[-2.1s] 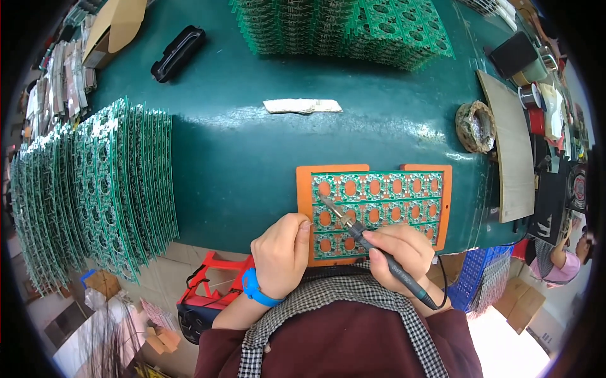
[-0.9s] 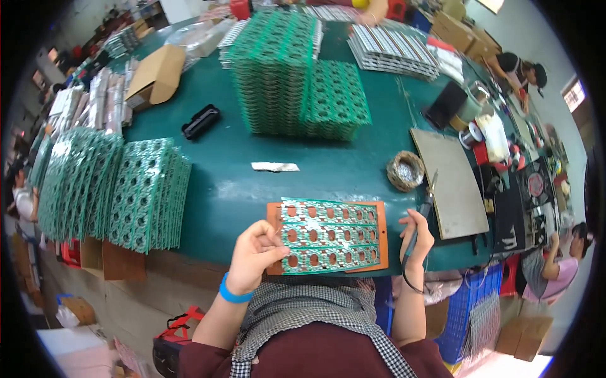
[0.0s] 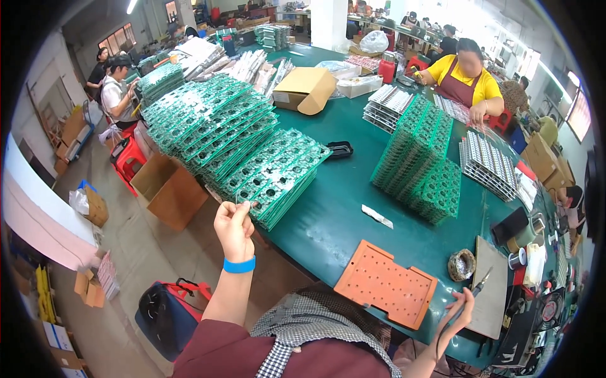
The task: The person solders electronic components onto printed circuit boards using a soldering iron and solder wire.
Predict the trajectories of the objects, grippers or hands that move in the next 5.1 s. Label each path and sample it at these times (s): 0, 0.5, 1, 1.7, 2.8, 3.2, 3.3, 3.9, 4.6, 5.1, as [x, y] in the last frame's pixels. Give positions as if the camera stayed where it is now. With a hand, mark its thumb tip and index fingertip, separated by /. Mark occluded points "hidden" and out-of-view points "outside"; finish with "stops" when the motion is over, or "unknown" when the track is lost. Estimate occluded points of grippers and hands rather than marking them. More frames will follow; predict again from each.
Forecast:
soldering iron: [472, 294] [498, 195] [469, 155] [519, 170] [471, 280] [430, 308] [421, 313] [439, 293] [398, 292] [397, 292]
green circuit board panel: [425, 125] [425, 125] [425, 125] [473, 121] [418, 273] [397, 282] [392, 284] stops
thin solder wire: hidden hidden hidden hidden hidden hidden hidden [334, 304] [314, 314] [324, 319]
left hand: [247, 200]/[236, 209] [238, 198]/[233, 211] [249, 202]/[242, 216] [249, 200]/[241, 213] [277, 225]/[290, 215] [322, 253]/[326, 251] [338, 266]/[337, 264] [350, 304]/[361, 288] [329, 317]/[345, 299] [335, 317]/[352, 299]
right hand: [465, 296]/[467, 288] [496, 179]/[492, 177] [449, 148]/[461, 148] [508, 167]/[518, 163] [452, 305]/[455, 300] [419, 328]/[418, 320] [411, 333]/[412, 325] [421, 316]/[428, 304] [379, 312]/[384, 302] [377, 308]/[382, 298]

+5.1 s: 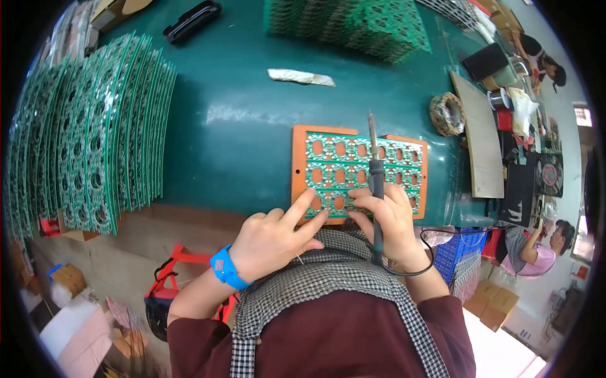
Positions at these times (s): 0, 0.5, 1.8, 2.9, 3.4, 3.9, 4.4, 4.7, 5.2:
soldering iron: [377, 181] [433, 179] [400, 181] [410, 186] [423, 183] [437, 161] [446, 165] [486, 213] [485, 193]
left hand: [311, 247]/[320, 215] [337, 248]/[347, 219] [354, 243]/[362, 214] [357, 244]/[362, 214] [355, 243]/[362, 213] [321, 225]/[330, 194] [324, 220]/[328, 191] [295, 242]/[289, 203] [242, 246]/[245, 210]
right hand: [359, 212]/[361, 202] [409, 211]/[417, 195] [380, 214]/[383, 202] [387, 212]/[389, 200] [396, 211]/[403, 200] [421, 189]/[427, 174] [429, 192]/[436, 183] [489, 198]/[493, 208] [485, 173]/[488, 189]

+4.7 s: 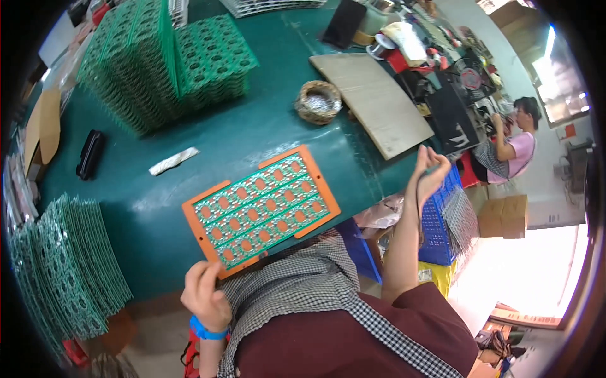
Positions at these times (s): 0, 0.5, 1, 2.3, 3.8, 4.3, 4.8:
soldering iron: [428, 163] [419, 143] [473, 178] [462, 182] [354, 182] [372, 196] [357, 195]
gray-beige flat board: [374, 100] [378, 96] [358, 125] [380, 159] [383, 103] stops
thin solder wire: hidden hidden hidden hidden hidden [304, 161] [302, 174]
left hand: [221, 291]/[213, 261] [186, 308]/[185, 280] [169, 271]/[171, 239] [180, 234]/[183, 216] [176, 239]/[174, 226] [282, 175]/[289, 160] [289, 189]/[294, 176]
right hand: [422, 147]/[433, 153] [408, 125]/[421, 137] [455, 169]/[462, 176] [446, 189]/[457, 185] [344, 216]/[345, 206] [365, 211]/[371, 196] [357, 195]/[358, 189]

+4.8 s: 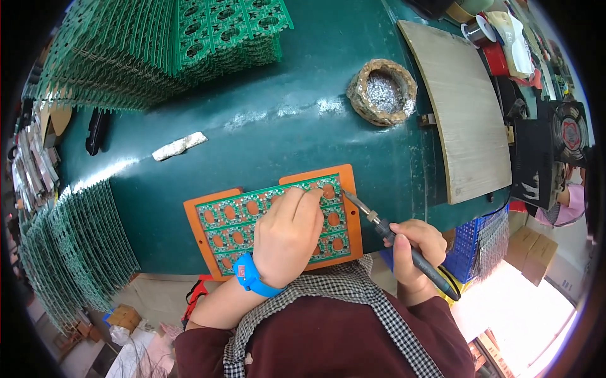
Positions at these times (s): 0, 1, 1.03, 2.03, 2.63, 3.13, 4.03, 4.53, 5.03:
soldering iron: [390, 234] [391, 259] [390, 259] [393, 269] [382, 276] [375, 286] [374, 264] [377, 250] [373, 241]
thin solder wire: [330, 190] [336, 218] [336, 219] [337, 223] [339, 236] [330, 246] [324, 224] [317, 205] [319, 198]
left hand: [310, 204]/[319, 192] [314, 230]/[322, 221] [314, 230]/[323, 221] [316, 236]/[326, 225] [323, 251]/[331, 241] [312, 254]/[319, 248] [308, 234]/[313, 226] [300, 216]/[305, 208] [302, 211]/[308, 199]
right hand: [391, 234]/[394, 228] [397, 257]/[397, 252] [396, 256]/[396, 251] [397, 263]/[395, 260] [390, 279]/[387, 272] [386, 285]/[382, 281] [379, 259]/[378, 258] [386, 247]/[384, 243] [376, 237]/[377, 233]

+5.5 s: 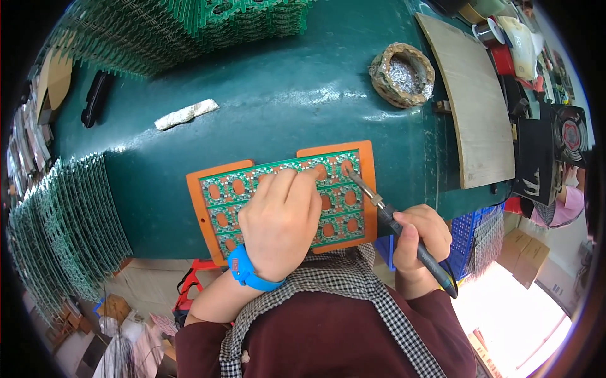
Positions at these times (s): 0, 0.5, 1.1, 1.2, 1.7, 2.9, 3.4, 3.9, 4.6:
soldering iron: [392, 222] [378, 220] [380, 250] [383, 259] [378, 271] [375, 260] [368, 252] [367, 226] [355, 225]
thin solder wire: [329, 170] [328, 170] [330, 203] [330, 215] [330, 224] [310, 212] [318, 209] [308, 180] [302, 174]
left hand: [309, 190]/[316, 177] [311, 187]/[323, 171] [311, 221]/[319, 207] [310, 227]/[318, 216] [312, 235]/[320, 227] [294, 221]/[297, 219] [302, 217]/[307, 209] [294, 192]/[297, 183] [286, 189]/[293, 177]
right hand: [396, 217]/[396, 215] [383, 216]/[384, 214] [389, 246]/[386, 243] [393, 255]/[389, 253] [387, 269]/[383, 265] [384, 259]/[380, 255] [373, 249]/[372, 243] [370, 222]/[371, 218] [357, 218]/[359, 214]

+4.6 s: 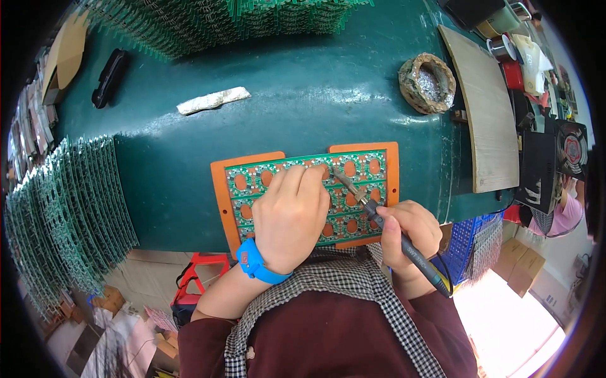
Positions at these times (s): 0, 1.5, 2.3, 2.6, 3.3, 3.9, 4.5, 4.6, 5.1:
soldering iron: [381, 220] [373, 277] [366, 253] [375, 242] [367, 229] [381, 221] [363, 246] [358, 252] [363, 268]
thin solder wire: [330, 169] [318, 228] [317, 206] [313, 191] [304, 173] [313, 174] [305, 195] [304, 198] [308, 217]
left hand: [312, 183]/[321, 171] [304, 236]/[307, 230] [303, 217]/[306, 207] [298, 204]/[301, 197] [284, 183]/[286, 174] [295, 189]/[301, 177] [288, 208]/[291, 196] [291, 212]/[293, 201] [289, 226]/[293, 218]
right hand: [382, 214]/[385, 210] [380, 273]/[378, 269] [371, 250]/[370, 244] [378, 242]/[379, 237] [368, 227]/[371, 221] [387, 216]/[387, 215] [369, 249]/[370, 237] [365, 253]/[364, 242] [372, 268]/[368, 258]

